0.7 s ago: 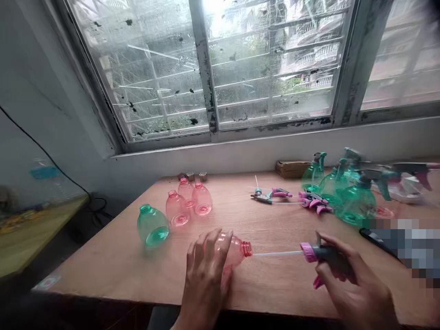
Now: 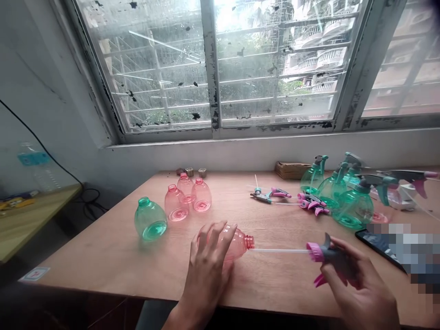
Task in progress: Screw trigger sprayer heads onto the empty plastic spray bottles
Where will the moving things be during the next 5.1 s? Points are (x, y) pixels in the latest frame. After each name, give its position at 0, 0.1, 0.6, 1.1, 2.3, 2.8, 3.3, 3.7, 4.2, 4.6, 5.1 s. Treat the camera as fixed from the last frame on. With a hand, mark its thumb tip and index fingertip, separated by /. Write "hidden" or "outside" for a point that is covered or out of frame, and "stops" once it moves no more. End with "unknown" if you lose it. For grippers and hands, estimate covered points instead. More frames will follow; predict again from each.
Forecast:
translucent pink plastic bottle: (229, 245) (229, 242) (233, 248) (246, 245) (255, 253) (258, 254) (254, 248) (258, 247) (257, 249) (255, 243) (258, 245)
grey and pink trigger sprayer head: (333, 258) (342, 255) (286, 265) (298, 262) (307, 263) (311, 265) (310, 263) (312, 264) (310, 266) stops
left hand: (225, 251)/(236, 223) (224, 252)/(236, 224) (237, 263)/(243, 237) (235, 256)/(228, 233) (251, 270)/(227, 224) (264, 276)/(234, 225) (255, 259)/(230, 224) (257, 266)/(232, 221) (257, 265)/(232, 224) (252, 260)/(233, 223) (253, 265)/(232, 223)
right hand: (324, 257)/(329, 240) (331, 255)/(340, 239) (278, 267)/(279, 260) (284, 261)/(279, 250) (284, 260)/(283, 253) (288, 260)/(285, 256) (290, 255)/(289, 251) (292, 256)/(285, 252) (287, 262)/(283, 259) (285, 266)/(282, 258) (286, 261)/(282, 256)

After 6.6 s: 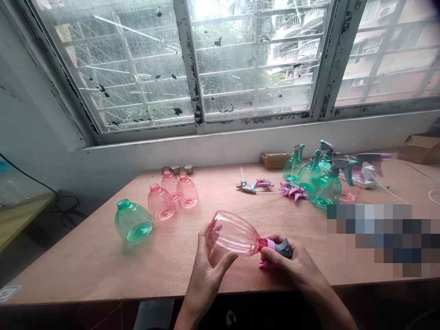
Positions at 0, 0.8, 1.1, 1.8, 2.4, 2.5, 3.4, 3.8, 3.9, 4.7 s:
left hand: (233, 247)/(216, 220) (233, 247)/(219, 218) (235, 247)/(216, 218) (234, 246)/(215, 222) (227, 241)/(215, 223) (230, 241)/(215, 226) (236, 253)/(212, 226) (234, 250)/(214, 222) (235, 252)/(213, 225) (230, 246)/(216, 220)

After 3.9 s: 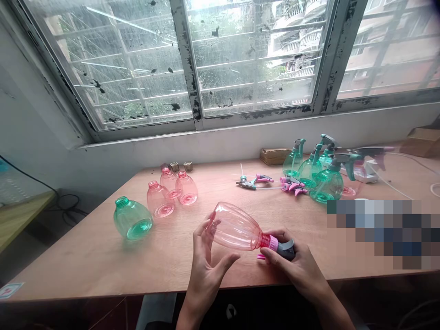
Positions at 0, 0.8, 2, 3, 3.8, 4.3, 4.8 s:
left hand: (233, 249)/(211, 222) (228, 243)/(214, 217) (226, 238)/(216, 213) (229, 247)/(215, 218) (227, 242)/(216, 217) stops

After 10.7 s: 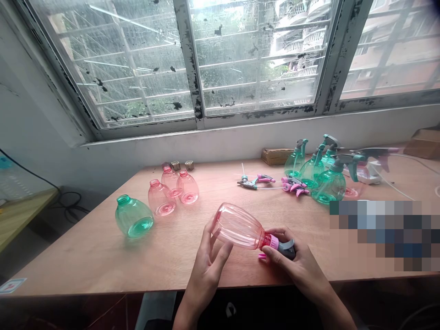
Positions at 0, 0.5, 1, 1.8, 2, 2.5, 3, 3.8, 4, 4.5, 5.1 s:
translucent pink plastic bottle: (240, 226) (240, 228) (239, 229) (244, 227) (244, 227) (239, 232) (243, 230) (239, 233) (241, 232) (243, 227) (238, 236)
left hand: (229, 241)/(219, 214) (230, 243)/(218, 217) (239, 247)/(219, 217) (228, 243)/(219, 217) (232, 244)/(220, 217) (225, 240)/(217, 219) (225, 247)/(217, 217) (221, 237)/(218, 218) (223, 238)/(218, 214) (223, 241)/(218, 215) (221, 242)/(215, 217)
right hand: (264, 245)/(264, 239) (264, 249)/(263, 240) (264, 250)/(263, 239) (267, 245)/(267, 246) (267, 245)/(267, 247) (260, 254)/(263, 250) (267, 250)/(267, 248) (261, 252)/(262, 249) (264, 249)/(264, 236) (264, 249)/(268, 238) (262, 256)/(263, 242)

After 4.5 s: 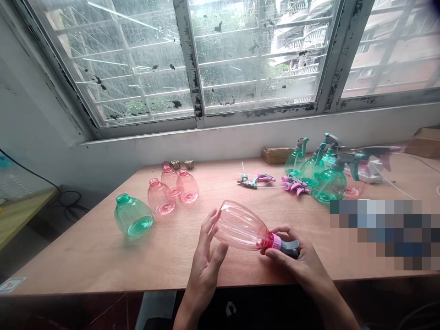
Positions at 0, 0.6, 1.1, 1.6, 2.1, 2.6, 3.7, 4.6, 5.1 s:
translucent pink plastic bottle: (243, 226) (238, 235) (238, 237) (237, 239) (237, 240) (238, 240) (238, 237) stops
grey and pink trigger sprayer head: (287, 247) (282, 252) (283, 253) (283, 254) (283, 256) (284, 257) (284, 254) (287, 249) (287, 248)
left hand: (223, 240)/(218, 214) (220, 241)/(215, 216) (220, 243)/(214, 217) (221, 250)/(214, 219) (220, 250)/(214, 219) (221, 247)/(215, 218) (221, 242)/(217, 218) (225, 247)/(218, 217) (227, 250)/(218, 218)
right hand: (264, 249)/(268, 237) (262, 256)/(263, 242) (261, 256)/(261, 244) (261, 260)/(260, 248) (262, 265)/(259, 247) (262, 264)/(259, 246) (262, 259)/(259, 245) (267, 249)/(263, 235) (270, 248)/(265, 240)

